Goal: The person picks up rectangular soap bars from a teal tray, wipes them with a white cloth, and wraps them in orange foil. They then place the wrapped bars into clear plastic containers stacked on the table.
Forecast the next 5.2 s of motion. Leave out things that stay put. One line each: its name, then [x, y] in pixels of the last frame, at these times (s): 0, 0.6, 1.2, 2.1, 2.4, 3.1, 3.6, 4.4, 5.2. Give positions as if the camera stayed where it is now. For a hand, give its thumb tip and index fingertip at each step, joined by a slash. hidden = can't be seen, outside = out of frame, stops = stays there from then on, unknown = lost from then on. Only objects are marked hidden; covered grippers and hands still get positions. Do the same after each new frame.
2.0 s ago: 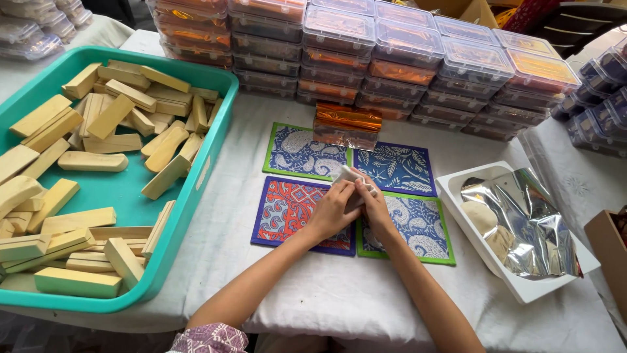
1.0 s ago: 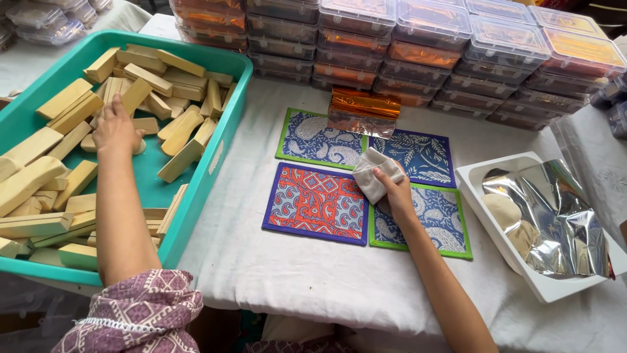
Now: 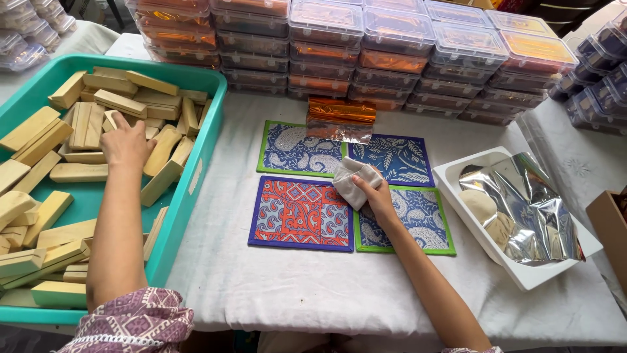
white cloth: [355, 181] [353, 179] [412, 165] [365, 175] [363, 180] [367, 185] [396, 171] [367, 183] [361, 178]
pale yellow soap bar: [122, 121] [155, 83] [368, 181] hidden hidden hidden [351, 186] [344, 187] [372, 159]
pale yellow soap bar: hidden [160, 90] [371, 193] [371, 211] stops
left hand: [152, 140]/[140, 128] [159, 95]/[151, 95] [349, 188]/[351, 173] [355, 177]/[349, 170] [351, 173]/[350, 163] [356, 178]/[355, 167] [344, 195]/[342, 180] [352, 189]/[353, 179] [363, 189]/[342, 171]
right hand: [354, 178]/[355, 170] [366, 168]/[358, 168] [426, 163]/[428, 153] [392, 162]/[376, 165] [373, 180]/[373, 164] [376, 178]/[373, 167] [428, 155]/[420, 146] [374, 168]/[373, 152] [374, 164]/[364, 160]

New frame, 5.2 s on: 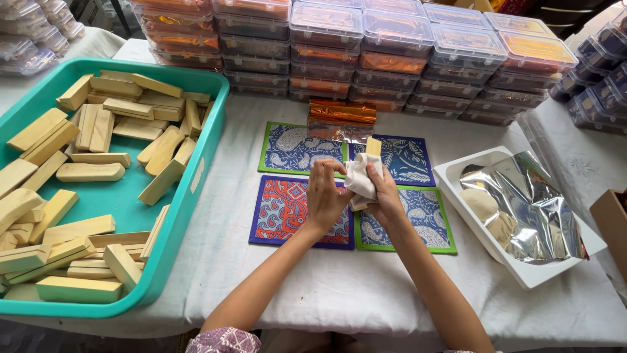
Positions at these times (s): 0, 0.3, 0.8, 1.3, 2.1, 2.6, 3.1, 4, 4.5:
white cloth: [361, 177] [362, 184] [393, 163] [353, 182] [361, 176] [388, 168] [366, 174] [373, 170] [379, 172]
pale yellow soap bar: [370, 157] [349, 167] [389, 191] [349, 160] [364, 158] [367, 175] [376, 156] [381, 186] [372, 150]
left hand: [362, 188]/[341, 170] [349, 174]/[331, 139] [378, 210]/[381, 193] [352, 186]/[335, 143] [364, 192]/[344, 146] [365, 192]/[360, 167] [363, 195]/[350, 152] [382, 212]/[377, 172] [370, 214]/[359, 180]
right hand: [374, 163]/[364, 160] [368, 167]/[358, 169] [407, 155]/[388, 155] [365, 170]/[358, 164] [376, 164]/[366, 159] [394, 160]/[388, 156] [379, 164]/[372, 160] [388, 164]/[380, 160] [390, 161]/[384, 157]

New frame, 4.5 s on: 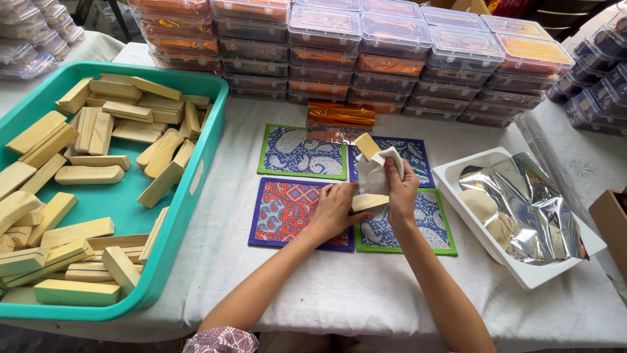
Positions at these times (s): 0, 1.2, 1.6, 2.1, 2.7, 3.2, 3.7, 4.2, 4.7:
white cloth: [378, 172] [373, 167] [373, 162] [372, 168] [360, 178] [390, 161] [357, 179] [390, 163] [387, 162]
pale yellow soap bar: [370, 150] [372, 184] [372, 184] [364, 177] [350, 155] [388, 188] [344, 165] [373, 178] [373, 184]
pale yellow soap bar: [368, 202] [355, 187] [356, 189] [349, 186] [341, 183] [345, 183] [344, 195] [352, 191] [337, 177]
left hand: [370, 214]/[358, 180] [373, 205]/[364, 161] [374, 211]/[365, 165] [366, 200]/[351, 154] [354, 191]/[339, 147] [374, 208]/[378, 175] [362, 202]/[337, 149] [364, 190]/[361, 162] [370, 200]/[366, 181]
right hand: [388, 161]/[383, 157] [381, 163]/[372, 158] [384, 162]/[378, 150] [372, 166]/[367, 158] [359, 173]/[353, 167] [397, 161]/[390, 157] [357, 176]/[356, 163] [393, 160]/[388, 159] [400, 162]/[383, 156]

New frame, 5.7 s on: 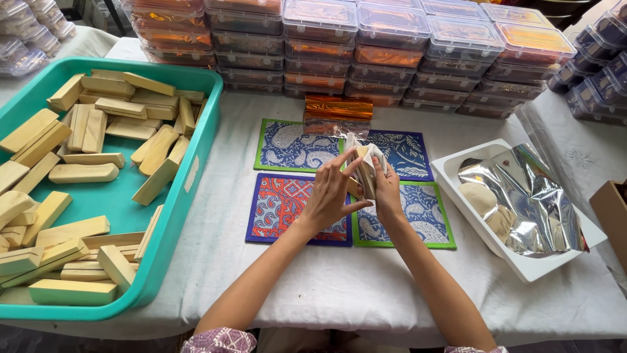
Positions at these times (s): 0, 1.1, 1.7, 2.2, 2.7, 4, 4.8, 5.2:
white cloth: [370, 160] [350, 148] [232, 140] [217, 160] [224, 164] stops
pale yellow soap bar: [367, 175] [353, 191] [343, 180] [342, 178] [348, 177] [366, 173] [366, 169] [353, 170]
pale yellow soap bar: [355, 187] [349, 198] [341, 191] [339, 188] [342, 186] [362, 193] [341, 171] [343, 172]
left hand: [372, 207]/[357, 158] [353, 175]/[342, 158] [253, 140]/[245, 136] [258, 150]/[232, 137] [276, 160]/[269, 151] [354, 203]/[359, 176] [345, 175]/[340, 159] [347, 172]/[342, 158]
right hand: [374, 160]/[364, 155] [363, 176]/[364, 144] [350, 176]/[355, 149] [336, 193]/[341, 166] [342, 190]/[349, 163] [366, 179]/[369, 167] [365, 176]/[370, 162] [357, 170]/[354, 158]

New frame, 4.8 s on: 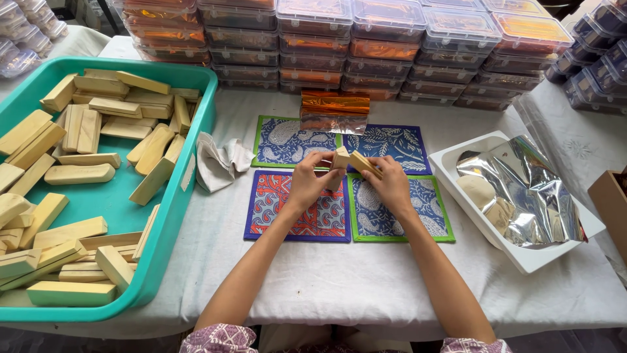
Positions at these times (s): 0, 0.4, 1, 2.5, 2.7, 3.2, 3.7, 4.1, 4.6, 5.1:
pale yellow soap bar: [363, 166] [351, 166] [353, 169] stops
pale yellow soap bar: [338, 168] [341, 169] [343, 171] [350, 181] stops
left hand: [343, 172]/[337, 156] [344, 169]/[339, 155] [347, 169]/[337, 152] [335, 185]/[337, 165] [335, 188]/[335, 168] [342, 189]/[334, 163] [345, 194]/[339, 156] [348, 194]/[339, 159] [349, 187]/[338, 165] [349, 187]/[338, 167]
right hand: [362, 172]/[368, 159] [354, 167]/[351, 155] [347, 179]/[348, 161] [363, 188]/[360, 168] [362, 190]/[359, 171] [360, 195]/[360, 166] [362, 189]/[361, 164] [447, 131]/[450, 128] [526, 173]/[542, 167] [535, 175]/[547, 165]

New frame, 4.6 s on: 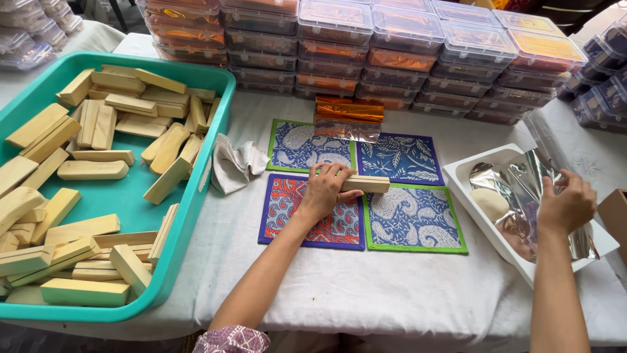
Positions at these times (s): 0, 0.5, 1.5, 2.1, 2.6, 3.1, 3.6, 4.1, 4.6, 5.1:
pale yellow soap bar: [366, 181] [368, 182] [368, 183] [367, 183] [367, 183] [374, 185] [374, 185] [374, 185] [369, 183] [389, 179]
pale yellow soap bar: [366, 187] [368, 187] [368, 189] [367, 189] [367, 188] [374, 191] [374, 191] [374, 191] [368, 189] [386, 185]
silver and orange foil sheet: [527, 201] [526, 198] [524, 194] [535, 200] [560, 180] [433, 131] [407, 167] [345, 160] [337, 158] [342, 166]
left hand: [363, 196]/[352, 172] [364, 196]/[353, 174] [363, 198]/[354, 175] [366, 201]/[358, 162] [361, 194]/[359, 170] [370, 178]/[363, 154] [368, 178]/[364, 153] [314, 151]/[304, 140] [313, 155]/[297, 143] [331, 185]/[313, 150]
right hand: [537, 189]/[554, 185] [546, 191]/[559, 182] [517, 193]/[531, 191] [556, 177]/[566, 177] [608, 153]/[611, 155] [434, 151]/[436, 140] [459, 156]/[441, 151] [399, 173]/[392, 160] [369, 198]/[367, 174] [384, 192]/[388, 170]

